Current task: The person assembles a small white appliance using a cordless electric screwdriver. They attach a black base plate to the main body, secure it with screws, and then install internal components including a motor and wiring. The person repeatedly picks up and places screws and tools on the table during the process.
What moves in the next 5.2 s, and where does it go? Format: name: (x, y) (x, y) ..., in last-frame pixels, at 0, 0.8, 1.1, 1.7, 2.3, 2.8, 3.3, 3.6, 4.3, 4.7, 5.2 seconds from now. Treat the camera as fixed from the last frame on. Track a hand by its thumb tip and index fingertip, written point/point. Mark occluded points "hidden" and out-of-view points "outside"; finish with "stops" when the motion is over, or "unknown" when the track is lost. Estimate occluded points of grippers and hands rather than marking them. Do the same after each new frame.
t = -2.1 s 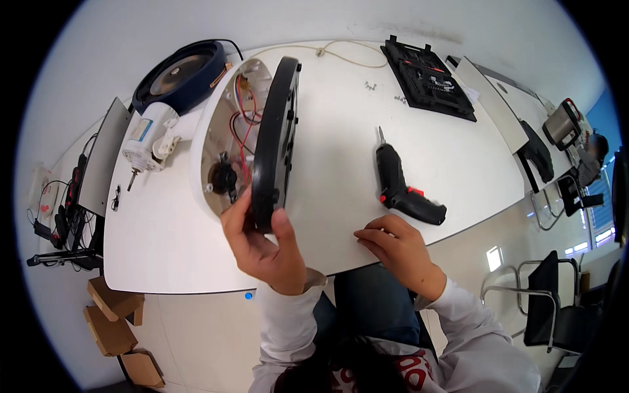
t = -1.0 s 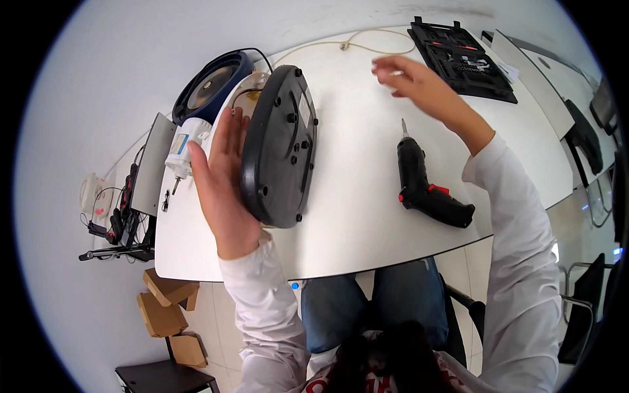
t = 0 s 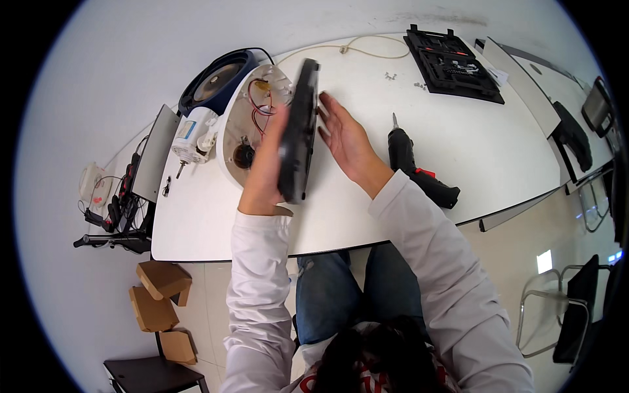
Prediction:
black plastic base plate: (301, 131) (341, 118) (342, 116) (340, 118) (311, 118) (321, 135) (326, 134) (311, 131) (291, 136) stops
white fan body with motor and wiring: (248, 126) (248, 126) (248, 126) (248, 126) (248, 126) (248, 126) (248, 126) (248, 126) (247, 130) (235, 146) (217, 154)
black and red cordless screwdriver: (408, 165) (408, 165) (408, 165) (408, 165) (408, 165) (408, 165) (408, 165) (408, 165) (402, 163) (413, 152) (419, 144)
left hand: (277, 103)/(303, 103) (346, 111)/(311, 109) (339, 110)/(321, 109) (351, 107)/(327, 109) (265, 135)/(288, 117) (319, 230)/(289, 199) (318, 228)/(292, 196) (312, 225)/(282, 198) (259, 180)/(231, 160) (240, 185)/(224, 168) (264, 227)/(229, 208)
right hand: (336, 99)/(325, 94) (368, 90)/(337, 93) (369, 99)/(343, 99) (367, 110)/(351, 105) (406, 84)/(395, 71) (413, 85)/(398, 72) (427, 60)/(415, 40) (490, 75)/(480, 47) (415, 198)/(416, 154) (420, 178)/(428, 149) (420, 169)/(422, 151)

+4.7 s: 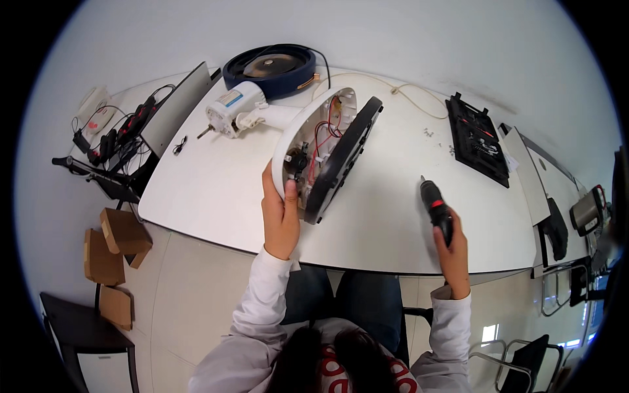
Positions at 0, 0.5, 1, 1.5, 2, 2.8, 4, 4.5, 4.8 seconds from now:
black plastic base plate: (344, 160) (344, 160) (324, 159) (366, 175) (371, 170) (233, 108) (263, 143) stops
white fan body with motor and wiring: (310, 142) (274, 167) stops
black and red cordless screwdriver: (435, 206) (449, 203) (444, 220) (447, 216) (445, 215) (383, 240) (368, 233) stops
left hand: (292, 181)/(276, 156) (305, 230)/(280, 200) (311, 217)/(300, 214) (329, 241)/(332, 228) (336, 234)/(329, 216) (177, 194)/(182, 194) (224, 222)/(217, 214) (225, 227)/(205, 207) (224, 227)/(205, 208)
right hand: (436, 229)/(449, 208) (447, 223)/(449, 209) (443, 234)/(444, 223) (450, 234)/(451, 222) (452, 234)/(451, 219) (399, 276)/(389, 241) (375, 270)/(378, 236) stops

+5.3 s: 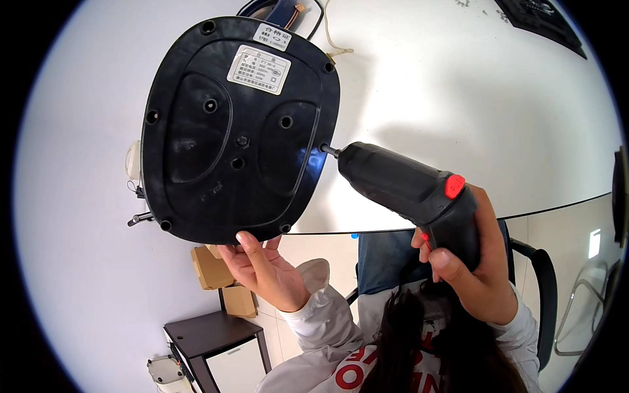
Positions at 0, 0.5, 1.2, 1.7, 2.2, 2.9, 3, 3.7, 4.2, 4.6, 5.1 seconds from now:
black plastic base plate: (240, 130) (255, 131) (281, 125) (285, 126) (434, 138) (455, 136) (455, 133) (403, 66) (377, 75) (456, 93) (445, 99)
black and red cordless screwdriver: (413, 189) (425, 192) (432, 170) (453, 169) (539, 147) (530, 119) (528, 115) (517, 91) (526, 88) stops
left hand: (238, 238)/(225, 221) (251, 235)/(237, 219) (277, 216)/(254, 202) (284, 217)/(264, 204) (391, 229)/(383, 214) (434, 220)/(438, 202) (442, 214)/(449, 194) (398, 166)/(381, 145) (386, 167)/(374, 158) (418, 185)/(419, 151) (433, 182)/(433, 158)
right hand: (436, 252)/(438, 184) (439, 248)/(444, 190) (450, 219)/(450, 180) (480, 213)/(472, 179) (535, 162)/(550, 131) (531, 152)/(535, 114) (533, 143)/(533, 103) (529, 122)/(536, 75) (439, 118)/(430, 109) (494, 10)/(488, 0) (483, 5)/outside

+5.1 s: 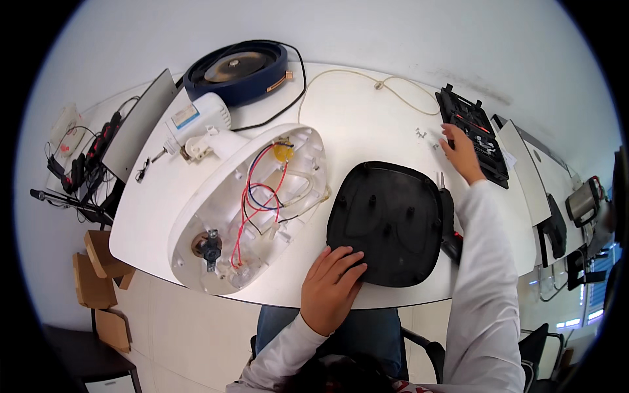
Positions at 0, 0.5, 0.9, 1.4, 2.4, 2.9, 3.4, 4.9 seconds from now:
white fan body with motor and wiring: (246, 201) (246, 201) (246, 201) (246, 201) (245, 206) (265, 197) stops
black and red cordless screwdriver: (449, 226) (446, 231) (489, 236) (411, 347) (308, 348) (307, 338) (307, 336) (314, 331)
left hand: (356, 282)/(364, 265) (375, 285)/(370, 270) (385, 324)/(390, 315) unknown
right hand: (440, 143)/(444, 126) (449, 250)/(455, 222) (480, 246)/(493, 230) (423, 340)/(417, 292) (341, 359)/(339, 326) (343, 356)/(342, 320) (338, 361)/(342, 324) (334, 365)/(334, 332)

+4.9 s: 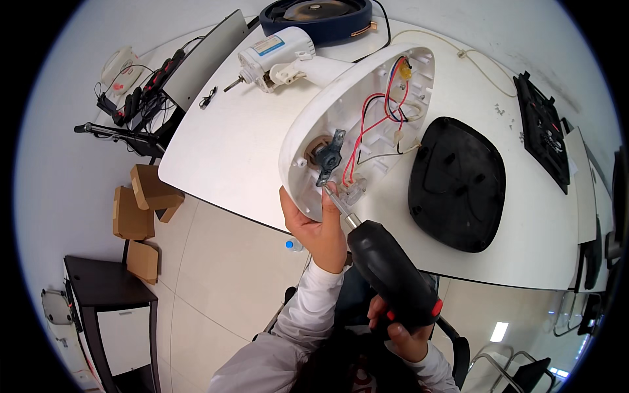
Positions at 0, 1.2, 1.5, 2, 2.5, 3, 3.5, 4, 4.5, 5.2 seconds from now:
black and red cordless screwdriver: (395, 275) (386, 285) (386, 286) (390, 283) (393, 282) (397, 279) (433, 279) (431, 248) stops
right hand: (383, 327)/(391, 289) (365, 342)/(387, 298) (364, 343)/(387, 298) (370, 339)/(392, 296) (377, 339)/(395, 297) (381, 339)/(396, 295) (422, 340)/(409, 289) (422, 313)/(421, 266) stops

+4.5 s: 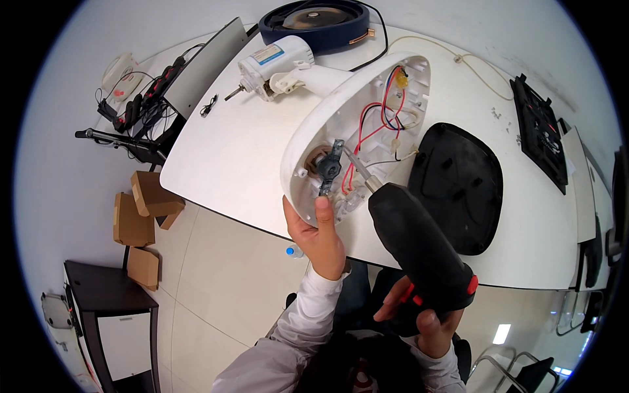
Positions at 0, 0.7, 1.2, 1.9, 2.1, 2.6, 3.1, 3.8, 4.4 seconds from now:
black and red cordless screwdriver: (425, 250) (425, 250) (424, 251) (431, 245) (432, 244) (433, 244) (433, 244) (466, 251) (445, 237)
right hand: (414, 312)/(415, 268) (417, 313)/(418, 267) (413, 314)/(423, 265) (427, 307)/(431, 261) (429, 308)/(432, 261) (431, 308)/(434, 263) (429, 308)/(433, 263) (466, 317)/(466, 261) (449, 301)/(440, 248)

